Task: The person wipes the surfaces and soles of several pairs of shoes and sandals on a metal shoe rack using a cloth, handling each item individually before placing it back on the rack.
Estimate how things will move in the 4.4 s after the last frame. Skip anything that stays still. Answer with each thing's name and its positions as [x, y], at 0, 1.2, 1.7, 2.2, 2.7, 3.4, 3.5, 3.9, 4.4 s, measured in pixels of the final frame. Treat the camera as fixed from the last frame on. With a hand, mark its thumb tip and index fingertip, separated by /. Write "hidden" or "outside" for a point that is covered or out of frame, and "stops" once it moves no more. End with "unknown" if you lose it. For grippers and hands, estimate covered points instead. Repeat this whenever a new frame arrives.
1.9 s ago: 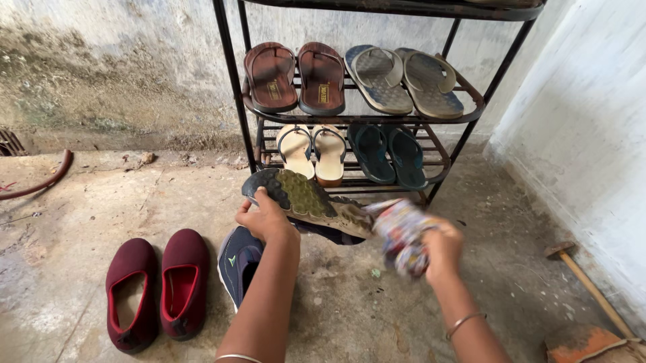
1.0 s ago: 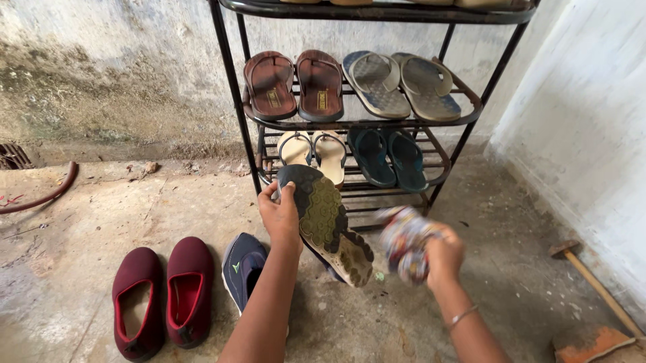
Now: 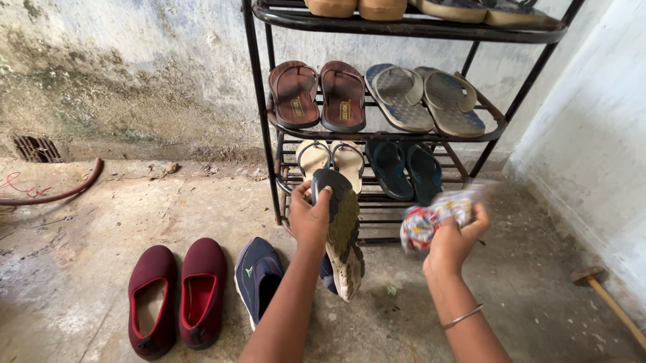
navy slip-on sneaker: [340, 232] [318, 232] [323, 228] [337, 230] [341, 243] [324, 225] [332, 225] [341, 224] [338, 228]
colorful patterned cloth: [434, 220] [390, 269] [418, 271] [432, 244] [433, 219] [380, 264] [404, 233] [416, 258] [424, 231]
left hand: [327, 188]/[310, 184] [286, 197]/[278, 208] [286, 197]/[279, 206] [310, 191]/[307, 195] [326, 200]/[308, 204] [299, 188]/[290, 188] [300, 186]/[290, 183] [319, 179]/[313, 172] [320, 182]/[312, 173]
right hand: [445, 216]/[460, 199] [408, 256]/[400, 245] [439, 269]/[434, 253] [448, 249]/[447, 231] [440, 225]/[452, 200] [406, 256]/[384, 244] [433, 238]/[426, 220] [432, 252]/[426, 233] [446, 247]/[452, 221]

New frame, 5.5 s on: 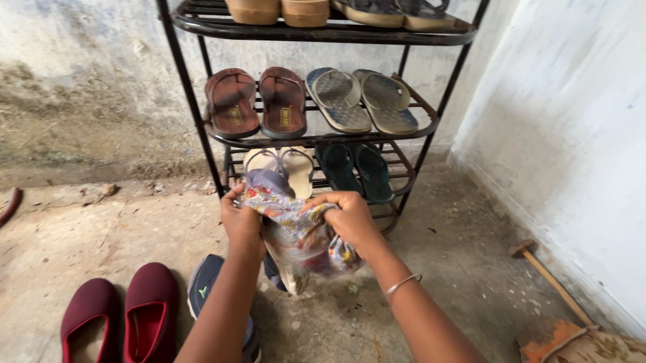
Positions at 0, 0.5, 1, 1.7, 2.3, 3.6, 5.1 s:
navy slip-on sneaker: [281, 252] [256, 205] [264, 206] [270, 199] [279, 211] [326, 241] [288, 236]
colorful patterned cloth: [298, 224] [308, 237] [360, 223] [349, 243] [347, 230] [365, 249] [360, 202]
left hand: [258, 192]/[243, 187] [217, 189]/[206, 199] [206, 175]/[196, 185] [217, 167]/[203, 181] [241, 171]/[222, 182] [329, 251]/[296, 215] [275, 224]/[263, 230]
right hand: [334, 208]/[317, 183] [343, 237]/[320, 229] [385, 234]/[375, 220] [368, 246]/[366, 222] [372, 229]/[359, 210] [347, 212]/[358, 199] [387, 205]/[384, 186]

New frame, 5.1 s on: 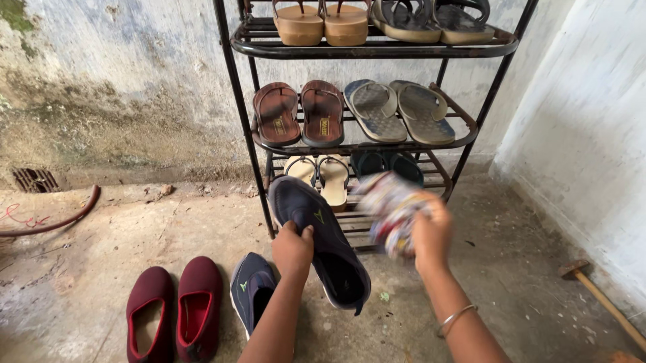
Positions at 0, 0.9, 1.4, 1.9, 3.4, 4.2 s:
navy slip-on sneaker: [321, 240] [300, 222] [303, 218] [300, 229] [362, 238] [371, 244]
colorful patterned cloth: [391, 212] [423, 229] [396, 251] [416, 240] [394, 283] [394, 284]
left hand: [310, 228]/[298, 234] [288, 218]/[289, 228] [293, 216]/[295, 229] [292, 224]/[285, 235] [387, 259]/[379, 236] [338, 236]/[296, 244]
right hand: [417, 216]/[415, 197] [440, 237]/[443, 221] [418, 248]/[425, 234] [424, 240]/[429, 228] [396, 232]/[399, 232] [411, 243]/[410, 237]

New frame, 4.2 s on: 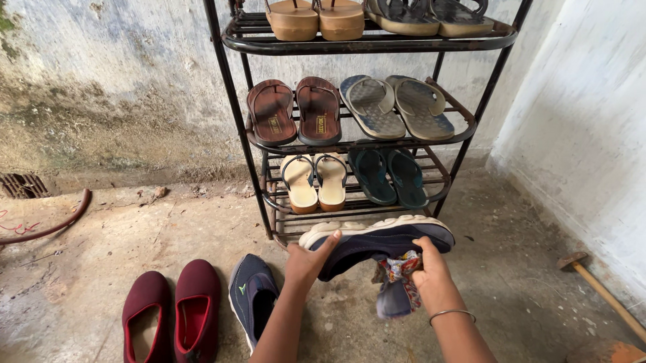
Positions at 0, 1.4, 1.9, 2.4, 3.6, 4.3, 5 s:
navy slip-on sneaker: [373, 242] [310, 237] [297, 237] [336, 271] [330, 252] [340, 255] [334, 259]
colorful patterned cloth: [398, 282] [351, 278] [342, 271] [353, 243] [409, 235] [390, 215] [389, 249]
left hand: [339, 235]/[296, 245] [291, 230]/[247, 258] [306, 233]/[251, 236] [337, 250]/[293, 227] [305, 236]/[261, 249] [326, 238]/[282, 238] [309, 247]/[276, 280]
right hand: [415, 239]/[413, 233] [369, 261]/[356, 240] [361, 259]/[349, 237] [387, 244]/[365, 227] [404, 253]/[404, 229] [418, 234]/[424, 213] [413, 267]/[415, 230]

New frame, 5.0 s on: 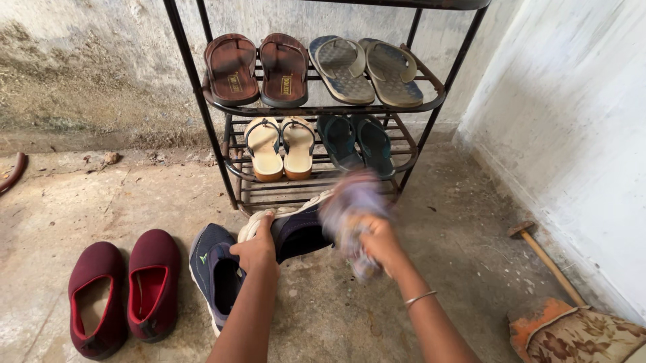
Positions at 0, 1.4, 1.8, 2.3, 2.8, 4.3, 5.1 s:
navy slip-on sneaker: [298, 227] [335, 237] [316, 241] [315, 254] [345, 262] [357, 282] [357, 282]
navy slip-on sneaker: [217, 277] [217, 277] [217, 277] [217, 277] [217, 277] [210, 252] [227, 259]
colorful patterned cloth: [353, 217] [362, 247] [344, 229] [346, 257] [365, 228] [263, 257] [279, 283]
left hand: [272, 215]/[237, 249] [334, 222]/[299, 219] [315, 217]/[302, 229] [302, 234]/[296, 234] [332, 234]/[323, 246] [235, 263]/[204, 256] [224, 266]/[226, 264]
right hand: [376, 234]/[379, 198] [328, 237]/[345, 234] [303, 245]/[319, 240] [362, 243]/[354, 225] [358, 259]/[358, 244] [245, 262]/[253, 244] [264, 280]/[273, 261]

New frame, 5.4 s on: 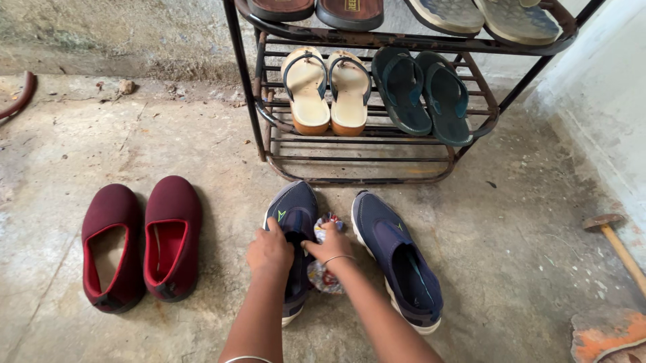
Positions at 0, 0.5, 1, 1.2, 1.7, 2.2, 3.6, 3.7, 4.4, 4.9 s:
navy slip-on sneaker: [293, 250] [309, 260] [344, 243] [351, 228] [362, 245] [357, 255] [286, 176] [289, 180] [278, 182] [272, 170]
colorful patterned cloth: [327, 257] [334, 253] [443, 185] [520, 156] [450, 163] [433, 186] [396, 210] [412, 199] [583, 125] [630, 159]
left hand: [287, 244]/[271, 230] [299, 251]/[273, 237] [319, 230]/[304, 188] [319, 217]/[312, 159] [334, 190]/[338, 125] [337, 200]/[338, 154] [261, 177]/[237, 166] [259, 182]/[236, 173] [275, 183]/[217, 170] [277, 171]/[219, 163]
right hand: [306, 245]/[326, 228] [324, 237]/[325, 221] [457, 177]/[511, 145] [504, 192]/[527, 129] [502, 200]/[458, 158] [471, 189]/[443, 152] [428, 187]/[415, 139] [434, 177]/[410, 146] [517, 168]/[597, 114] [533, 185]/[643, 154]

